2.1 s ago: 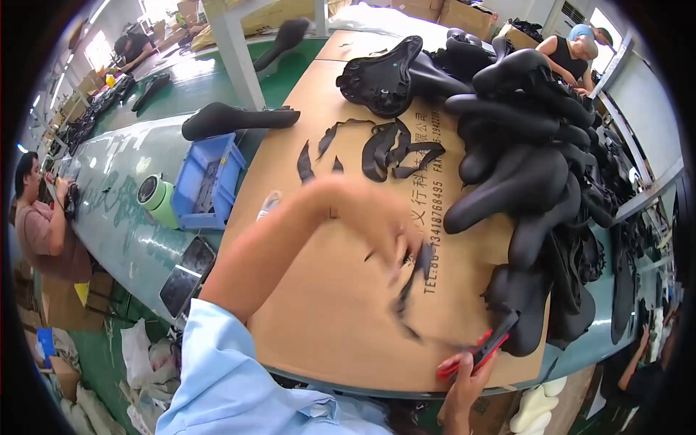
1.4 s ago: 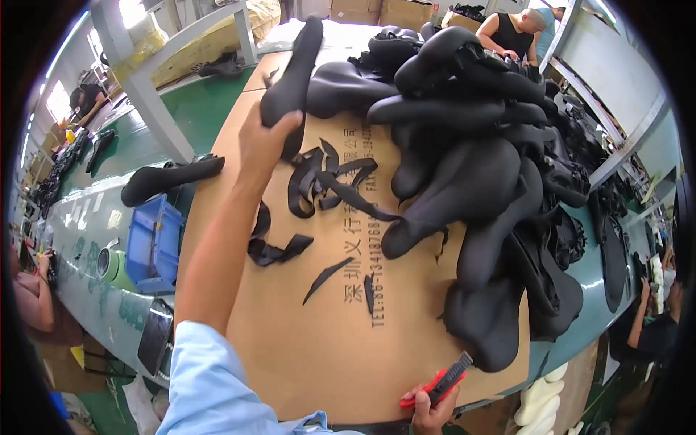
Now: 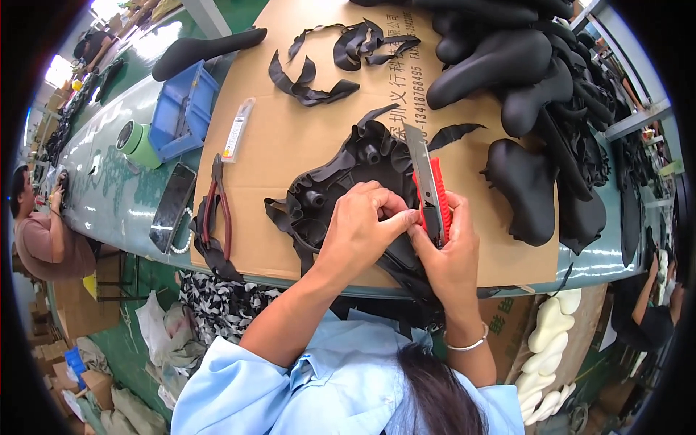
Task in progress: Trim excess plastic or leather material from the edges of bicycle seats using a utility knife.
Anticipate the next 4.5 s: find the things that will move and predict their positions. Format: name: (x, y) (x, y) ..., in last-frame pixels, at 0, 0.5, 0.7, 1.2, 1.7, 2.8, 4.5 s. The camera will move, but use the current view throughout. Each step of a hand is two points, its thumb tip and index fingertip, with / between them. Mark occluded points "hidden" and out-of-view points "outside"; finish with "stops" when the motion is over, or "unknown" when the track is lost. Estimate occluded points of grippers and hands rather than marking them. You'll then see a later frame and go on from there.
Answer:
red utility knife: (430, 190) (438, 236) (443, 258) (464, 314) (428, 294) (427, 303) (433, 304)
black bicycle seat: (359, 201) (362, 206) (358, 207) (341, 214) (362, 212) (369, 239) (337, 231)
left hand: (411, 217)/(398, 216) (399, 222)/(387, 224) (399, 232)/(387, 233) (390, 329)/(386, 302) (385, 254)/(378, 245) (432, 217)/(424, 214) (353, 222)/(363, 223)
right hand: (412, 220)/(434, 193) (444, 259)/(444, 219) (450, 275)/(447, 237) (453, 329)/(473, 295) (430, 318)/(423, 287) (436, 301)/(436, 264) (430, 322)/(441, 284)

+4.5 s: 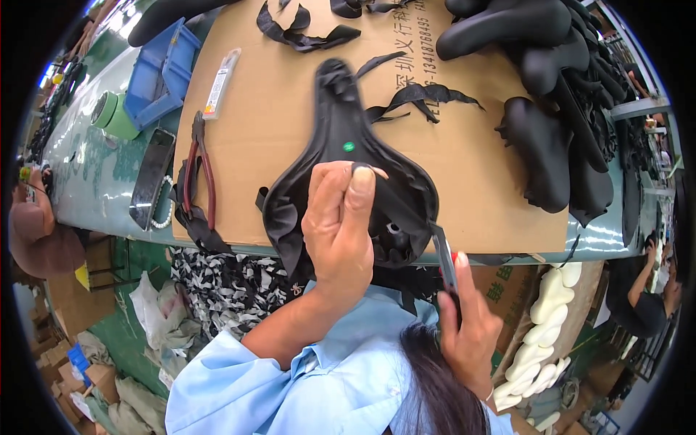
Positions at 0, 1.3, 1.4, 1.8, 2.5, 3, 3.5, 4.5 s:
red utility knife: (448, 272) (442, 212) (441, 205) (425, 254) (443, 226) (466, 241) (555, 194) (511, 195)
black bicycle seat: (348, 185) (388, 155) (330, 159) (323, 159) (332, 246) (352, 251) outside hidden
long black leather strip: (394, 204) hidden hidden (370, 131) (342, 117) (285, 140) (288, 89) (288, 89)
left hand: (365, 176)/(375, 178) (420, 97)/(421, 94) (366, 155)/(371, 137) (362, 93)/(345, 97) (332, 65)/(356, 112) (314, 76)/(286, 39) outside (457, 263)/(430, 270)

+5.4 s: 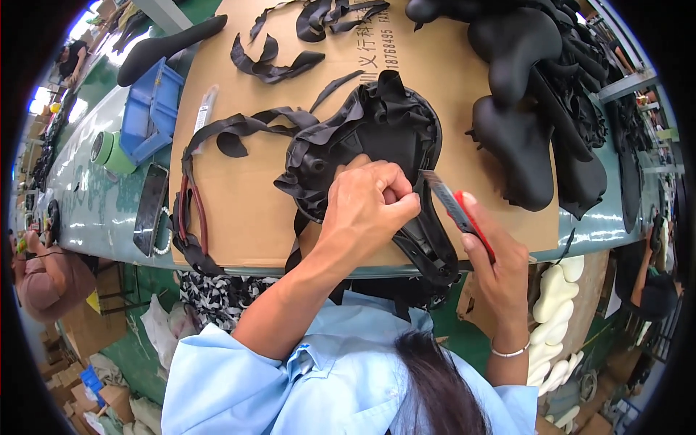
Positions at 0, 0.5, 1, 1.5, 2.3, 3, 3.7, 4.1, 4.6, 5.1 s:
red utility knife: (460, 215) (468, 292) (456, 280) (483, 280) (375, 324) (434, 162) (424, 290) (438, 164) (425, 169) (412, 214)
black bicycle seat: (375, 169) (373, 166) (379, 175) (384, 172) (375, 196) (327, 200) (333, 206) (318, 185) (307, 170) (332, 181)
long black leather strip: hidden hidden hidden hidden hidden hidden (381, 238) (390, 203) (402, 149) (415, 87)
left hand: (409, 202)/(397, 203) (398, 187)/(391, 183) (386, 224)/(387, 213) (388, 211)/(383, 204) (420, 158)/(408, 162) (386, 210)/(357, 218) (357, 209)/(356, 219) (385, 116)/(384, 117) (379, 130)/(360, 124) (396, 35)/(420, 43)
right hand: (466, 235)/(471, 193) (463, 312)/(466, 272) (451, 300)/(469, 265) (498, 303)/(467, 266) (401, 315)/(392, 271) (418, 195)/(428, 163) (423, 314)/(432, 268) (440, 187)/(427, 140) (429, 194)/(424, 142) (408, 238)/(428, 189)

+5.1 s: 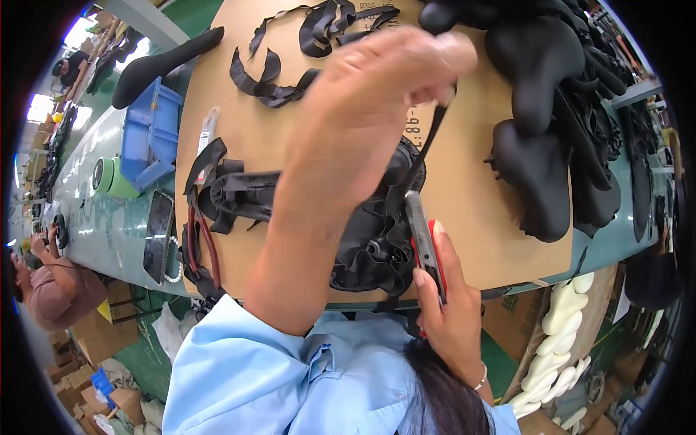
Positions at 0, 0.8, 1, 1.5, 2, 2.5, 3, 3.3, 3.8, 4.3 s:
red utility knife: (426, 252) (432, 289) (465, 259) (451, 289) (441, 327) (572, 233) (543, 245) (563, 261) (554, 261) (500, 250)
black bicycle seat: (343, 212) (339, 196) (351, 202) (336, 318) (377, 286) (346, 186) hidden hidden hidden hidden
black bicycle seat: (532, 176) (532, 176) (532, 176) (532, 176) (532, 176) (532, 176) (532, 176) (532, 176) (421, 208) (377, 218)
long black leather strip: (435, 125) (388, 166) (379, 161) (317, 197) (195, 166) (274, 118) stops
left hand: (418, 71)/(446, 80) (369, 126)/(356, 129) (321, 140)/(317, 153) (283, 98)/(310, 160) (89, 132)/(111, 137) (320, 138)/(332, 125) (412, 53)/(397, 60) (539, 213)/(570, 175) (406, 162)/(409, 137) (438, 220)/(418, 220)
right hand: (422, 277)/(444, 226) (424, 305)/(443, 263) (460, 275)/(469, 231) (465, 313)/(451, 271) (438, 346)/(456, 310) (523, 238)/(573, 194) (515, 252)/(543, 230) (549, 251)/(563, 242) (533, 264)/(551, 248) (479, 270)/(495, 243)

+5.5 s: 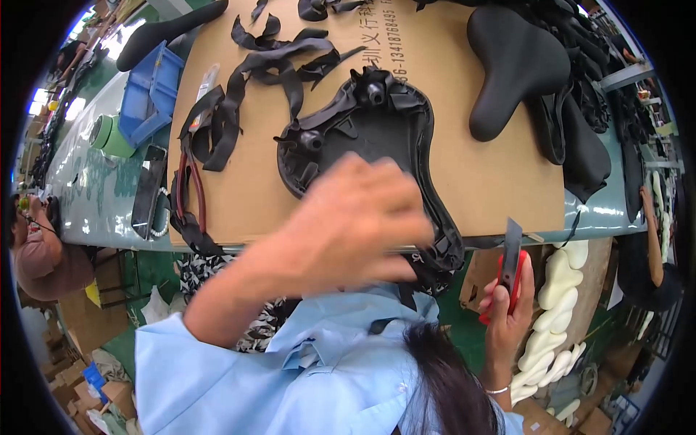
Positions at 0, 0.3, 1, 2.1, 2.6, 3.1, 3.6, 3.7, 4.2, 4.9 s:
red utility knife: (508, 274) (447, 250) (499, 239) (422, 116) (455, 200) (448, 249) (441, 242) (447, 258) (430, 168) (440, 140)
black bicycle seat: (370, 158) (361, 160) (366, 161) (358, 186) (335, 187) (335, 186) (331, 185) (337, 185) (324, 153) (334, 105)
long black leather strip: hidden hidden hidden hidden hidden (392, 200) (376, 191) (386, 199) hidden hidden
left hand: (405, 266)/(400, 245) (386, 198)/(384, 190) (416, 177)/(410, 170) (339, 159)/(316, 167) (398, 190)/(388, 206) (361, 183)/(363, 211) (335, 170)/(349, 190) (340, 170)/(346, 195) (388, 156)/(374, 154) (420, 32)/(409, 60)
right hand: (493, 283)/(518, 252) (454, 273)/(444, 240) (501, 248)/(512, 198) (409, 145)/(415, 121) (466, 223)/(467, 173) (455, 279)/(458, 234) (461, 284)/(455, 236) (457, 287)/(457, 241) (453, 198)/(433, 146) (443, 171)/(442, 119)

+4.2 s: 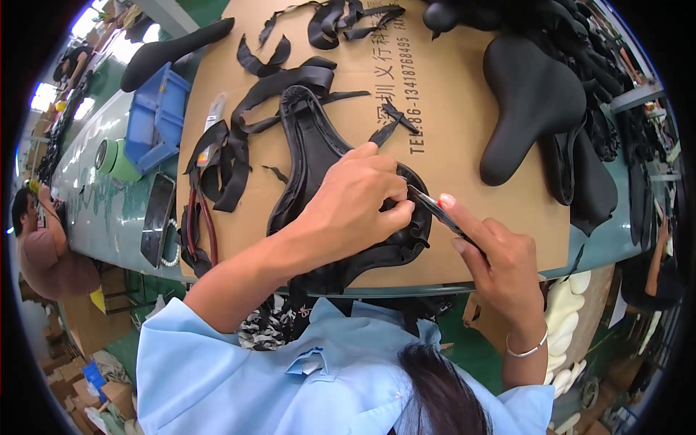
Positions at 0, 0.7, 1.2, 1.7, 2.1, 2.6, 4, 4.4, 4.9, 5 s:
red utility knife: (444, 216) (454, 185) (450, 191) (456, 205) (440, 254) (465, 216) (537, 177) (536, 160) (462, 275) (503, 248)
black bicycle seat: (339, 201) (350, 158) (353, 171) (349, 170) (342, 165) (365, 266) (357, 187) outside hidden hidden
black bicycle seat: (531, 100) (531, 100) (531, 100) (531, 100) (531, 100) (531, 100) (531, 100) (531, 100) (380, 183) (383, 193)
long black leather strip: hidden hidden hidden hidden (397, 132) (360, 198) hidden (317, 133) hidden hidden
left hand: (403, 203)/(388, 200) (443, 74)/(430, 104) (437, 112)/(421, 118) (393, 159)/(387, 149) (379, 93)/(365, 101) (344, 162)/(357, 191) (340, 146)/(341, 129) (325, 9)/(334, 20) (346, 145)/(352, 136) (348, 155)/(347, 146)
right hand: (463, 244)/(448, 197) (456, 216)/(458, 164) (446, 213)/(454, 166) (468, 228)/(456, 181) (435, 274)/(451, 229) (480, 232)/(461, 190) (508, 186)/(537, 149) (515, 153)/(535, 142) (453, 269)/(471, 253) (466, 263)/(487, 248)

